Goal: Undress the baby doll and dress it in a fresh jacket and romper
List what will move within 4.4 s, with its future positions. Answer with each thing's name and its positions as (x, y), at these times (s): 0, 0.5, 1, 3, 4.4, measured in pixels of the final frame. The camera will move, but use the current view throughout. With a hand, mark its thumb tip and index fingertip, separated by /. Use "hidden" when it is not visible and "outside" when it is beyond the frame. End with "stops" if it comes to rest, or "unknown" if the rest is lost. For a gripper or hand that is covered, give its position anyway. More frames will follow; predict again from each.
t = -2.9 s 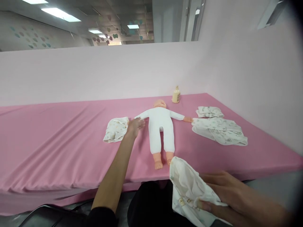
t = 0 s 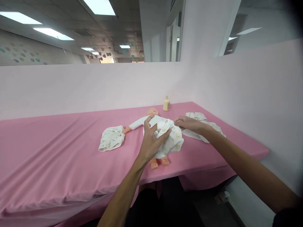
white printed baby shorts: (168, 137) (165, 132) (164, 133) (68, 168) (68, 168)
white printed baby jacket: (208, 131) (208, 131) (208, 131) (206, 132) (187, 145)
left hand: (170, 130)/(168, 126) (165, 129)/(159, 116) (161, 132)/(156, 122) (112, 143)/(107, 137) (151, 118)/(148, 122)

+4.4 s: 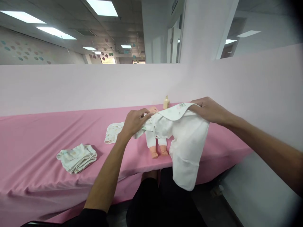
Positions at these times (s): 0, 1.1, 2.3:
white printed baby jacket: (182, 136) (171, 145) (153, 143)
left hand: (153, 113)/(150, 117) (160, 102)/(158, 112) (133, 143)/(135, 147)
right hand: (186, 107)/(193, 116) (188, 113)/(186, 97) (175, 103)/(179, 112)

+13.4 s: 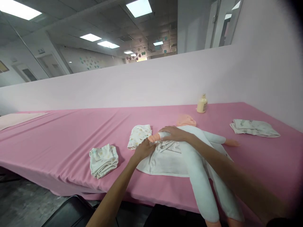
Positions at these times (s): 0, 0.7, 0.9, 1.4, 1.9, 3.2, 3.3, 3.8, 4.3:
white printed baby jacket: (166, 161) (166, 157) (165, 154) (170, 154) (171, 152) (205, 154) (208, 154) (208, 151) hidden
left hand: (157, 144)/(153, 143) (150, 132)/(143, 137) (148, 133)/(141, 137) (172, 123)/(168, 128) (166, 141)/(165, 136) (228, 131)/(223, 127) (227, 130)/(222, 127) (226, 129)/(221, 125) (225, 128)/(220, 125)
right hand: (161, 140)/(158, 135) (163, 140)/(163, 136) (165, 139)/(163, 134) (164, 135)/(162, 132) (178, 125)/(174, 124) unknown

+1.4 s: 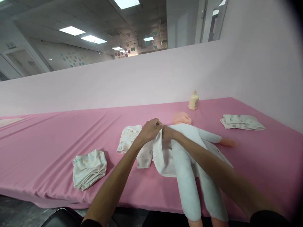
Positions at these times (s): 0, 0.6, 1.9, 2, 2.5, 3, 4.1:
white printed baby jacket: (163, 154) (164, 152) (198, 150) (200, 150) (200, 148) hidden (201, 142)
baby doll with white body: (188, 139) (189, 141) (184, 142) stops
left hand: (162, 124)/(158, 128) (157, 143)/(156, 137) (218, 128)/(214, 123) (217, 127)/(213, 124) (217, 126)/(212, 122) (216, 125)/(211, 121) (220, 127)/(209, 128)
right hand: (156, 136)/(154, 133) (169, 124)/(166, 123) unknown

